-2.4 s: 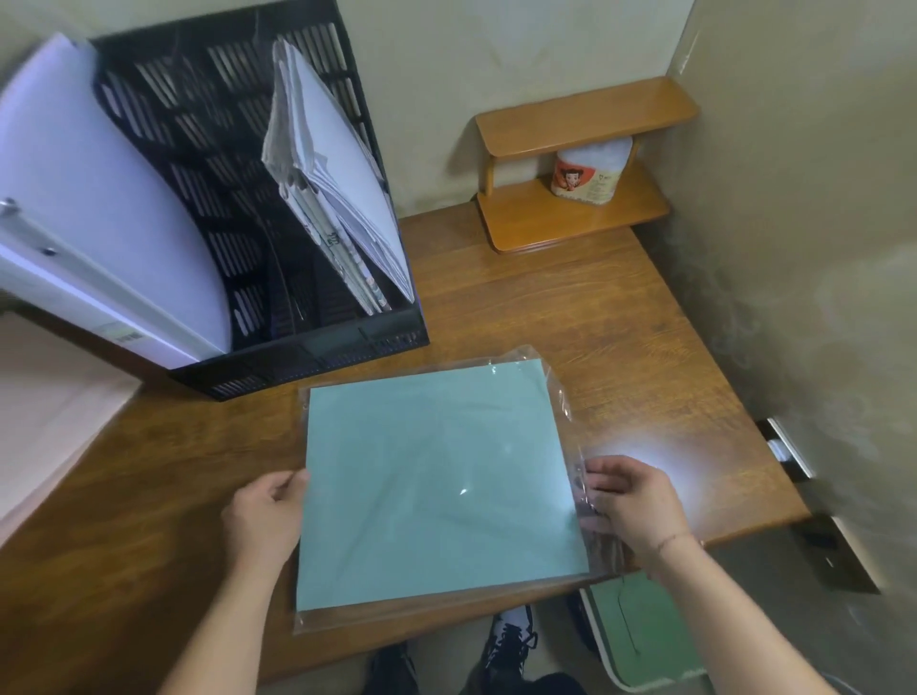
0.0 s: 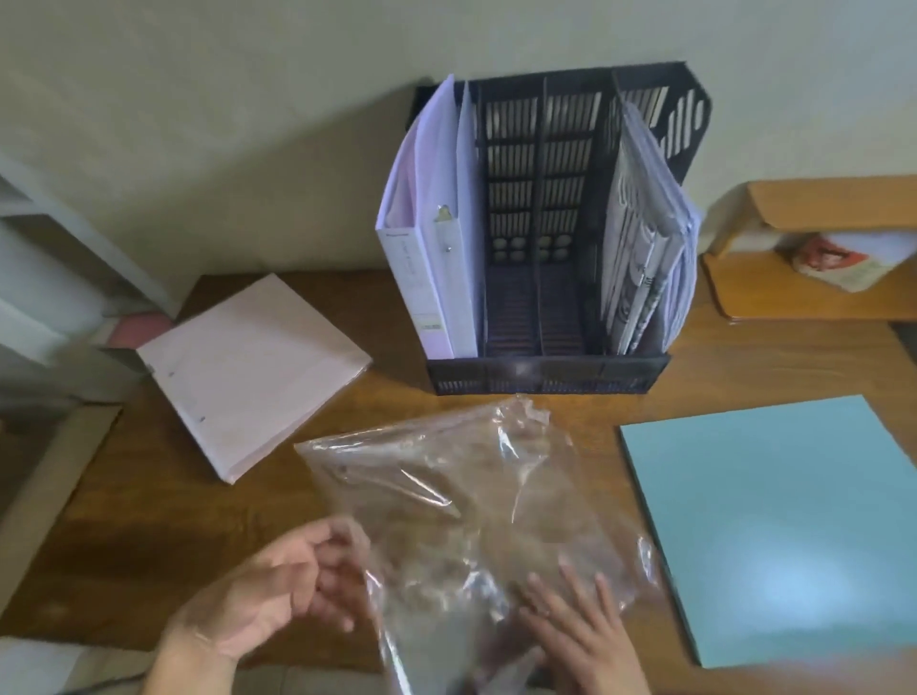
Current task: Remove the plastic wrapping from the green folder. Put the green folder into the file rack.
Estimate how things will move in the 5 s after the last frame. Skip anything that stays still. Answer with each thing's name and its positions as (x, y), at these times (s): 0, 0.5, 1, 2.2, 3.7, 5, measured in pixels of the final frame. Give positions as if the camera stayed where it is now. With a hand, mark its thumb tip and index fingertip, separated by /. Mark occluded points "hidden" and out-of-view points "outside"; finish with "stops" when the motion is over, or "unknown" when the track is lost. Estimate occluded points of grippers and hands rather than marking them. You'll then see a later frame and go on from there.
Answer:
clear plastic wrapping: (473, 537) (596, 540) (506, 477) (480, 465) (770, 461) hidden
green folder: (785, 527) (785, 527) (785, 527) (785, 527) (785, 527) (780, 558)
left hand: (334, 559)/(367, 538) (454, 504)/(435, 392) (397, 451)/(345, 326) (401, 491)/(394, 515) (647, 476)/(648, 454) (641, 493)/(642, 494)

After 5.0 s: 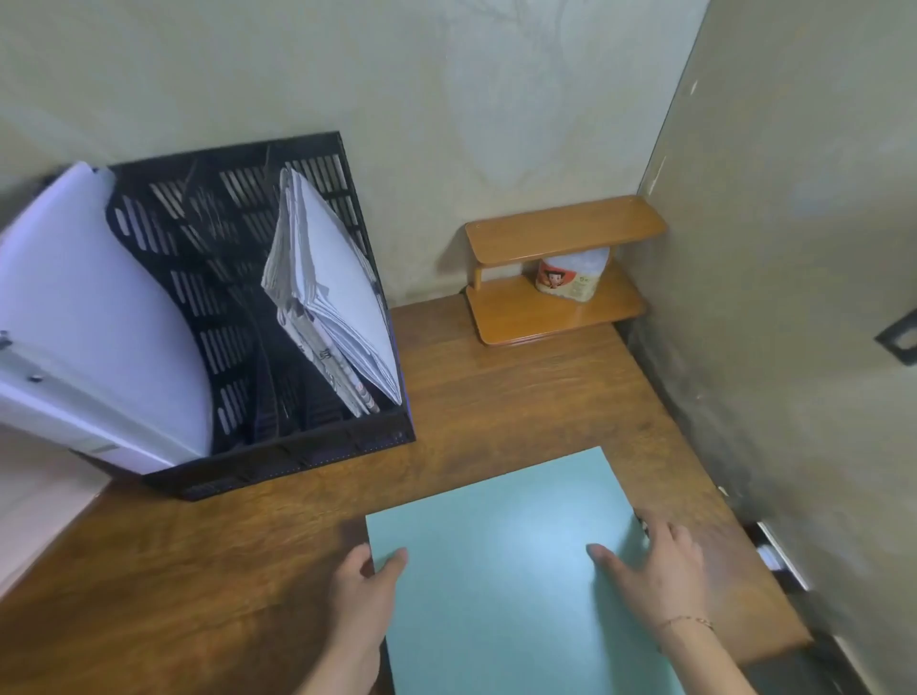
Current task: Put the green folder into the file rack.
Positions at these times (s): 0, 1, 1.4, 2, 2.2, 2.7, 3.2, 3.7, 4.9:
green folder: (516, 588) (241, 603) (161, 604) (79, 431) (59, 339) outside outside (26, 240) (118, 292)
left hand: (404, 554)/(405, 555) (108, 590)/(157, 571) (157, 602)/(194, 587) (4, 452)/outside outside (16, 361)/outside (16, 296)/outside outside (24, 307)/outside
right hand: (591, 546)/(637, 512) (436, 626)/(415, 607) outside/(130, 679) (144, 555)/(172, 506) (143, 439)/(172, 434) (138, 364)/(163, 318) (117, 357)/(143, 294) (199, 438)/(199, 370) (235, 302)/(244, 318)

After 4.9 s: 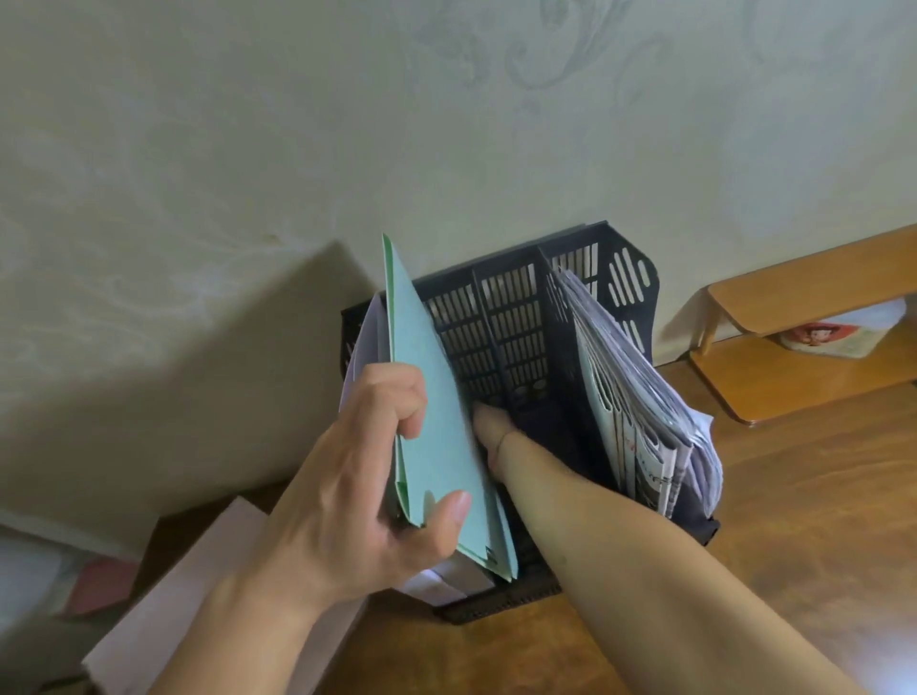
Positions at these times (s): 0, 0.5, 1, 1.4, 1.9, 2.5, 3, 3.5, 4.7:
green folder: (441, 423) (435, 429) (435, 430) (436, 432) (444, 441) (460, 427) (463, 437) (452, 430) (462, 429)
left hand: (463, 481)/(420, 431) (460, 485)/(415, 430) (462, 486)/(415, 430) (462, 483)/(415, 427) (478, 490)/(427, 434) (495, 522)/(444, 393) (490, 554)/(446, 446) (448, 490)/(416, 413) (503, 496)/(463, 458)
right hand: (472, 400)/(469, 412) (469, 406)/(465, 421) (471, 418)/(471, 405) (471, 413)/(457, 409) (476, 435)/(467, 424) (407, 328)/(417, 360) (399, 316)/(412, 335) (427, 319)/(391, 287) (436, 330)/(414, 317)

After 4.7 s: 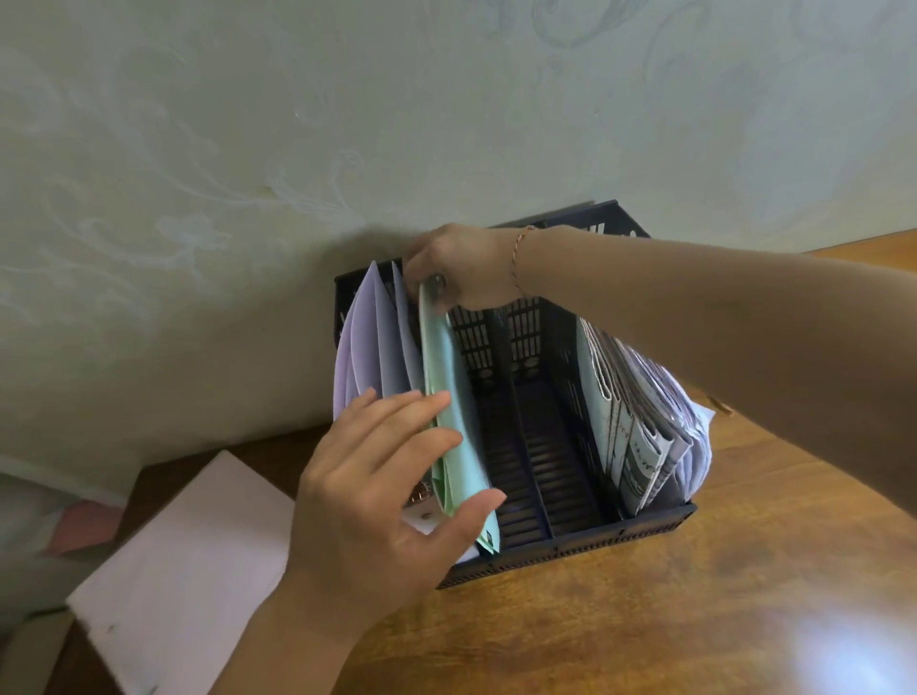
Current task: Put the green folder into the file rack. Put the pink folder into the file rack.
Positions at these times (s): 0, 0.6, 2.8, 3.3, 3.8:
pink folder: (193, 573) (193, 573) hidden hidden (692, 509)
left hand: (495, 476)/(457, 434) (498, 514)/(472, 428) unknown
right hand: (435, 301)/(413, 286) (433, 345)/(380, 243) unknown

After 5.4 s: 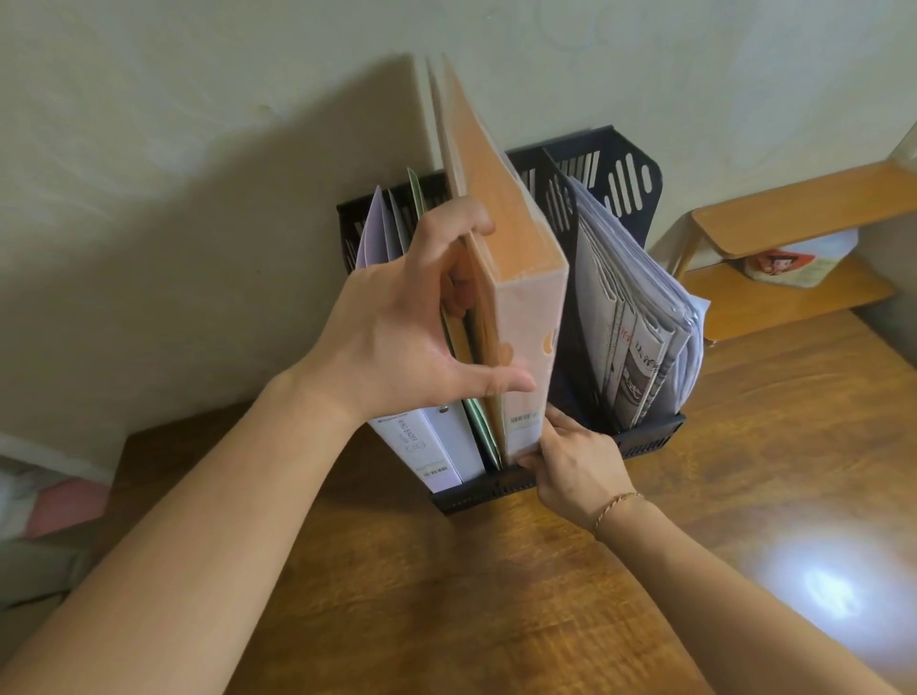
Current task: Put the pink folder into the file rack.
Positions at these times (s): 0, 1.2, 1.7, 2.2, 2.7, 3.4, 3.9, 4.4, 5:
pink folder: (502, 272) (488, 283) (489, 282) (490, 313) (500, 315) (476, 339) (477, 342) (477, 344) (472, 314)
lilac binder: (394, 380) (394, 380) (394, 380) (394, 380) (394, 380) (394, 380) (394, 380) (394, 380) (378, 357)
left hand: (537, 377)/(481, 216) (516, 419)/(462, 275) (520, 398)/(461, 265) (516, 374)/(509, 273) (529, 378)/(533, 277) (528, 275)/(503, 212) (484, 221)/(474, 176) (470, 234)/(447, 181) (413, 429)/(384, 316)

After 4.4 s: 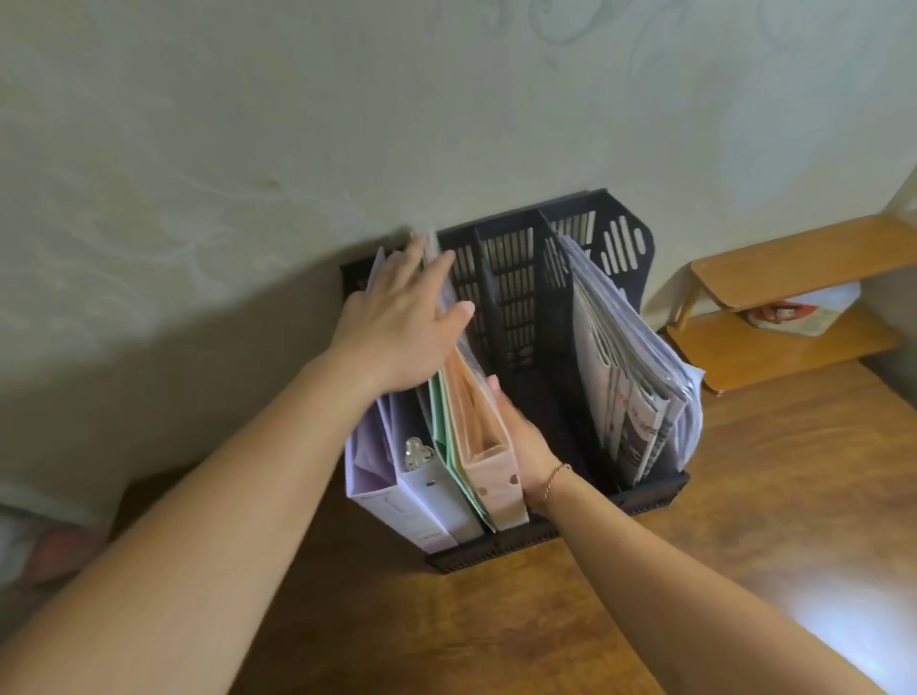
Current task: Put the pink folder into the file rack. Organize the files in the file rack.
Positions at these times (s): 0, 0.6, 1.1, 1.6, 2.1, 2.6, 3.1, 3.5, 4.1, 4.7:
pink folder: (476, 408) (470, 378) stops
stack of folded newspapers: (635, 370) (635, 370) (635, 370) (635, 370) (644, 374) (659, 349) (662, 359) (648, 364) (657, 373) (670, 362)
lilac binder: (375, 444) (376, 426) (387, 437) (380, 438) (370, 401) stops
pale gray clip binder: (418, 437) (418, 437) (406, 445) (413, 437) (421, 389) stops
left hand: (468, 301)/(447, 246) (407, 511)/(380, 392) (403, 511)/(376, 407) (420, 521)/(374, 405) (595, 349)/(620, 302) (598, 365)/(605, 336) (659, 425)/(645, 371) (676, 425)/(639, 352) (694, 399)/(662, 349) (656, 403)/(657, 373)
right hand: (485, 381)/(455, 390) (434, 498)/(410, 433) (391, 486)/(416, 457) (393, 491)/(410, 461) (621, 489)/(620, 461) (590, 411)/(601, 418) (616, 463)/(623, 494) (618, 488)/(623, 503) (656, 469)/(656, 458) (637, 447)/(641, 451)

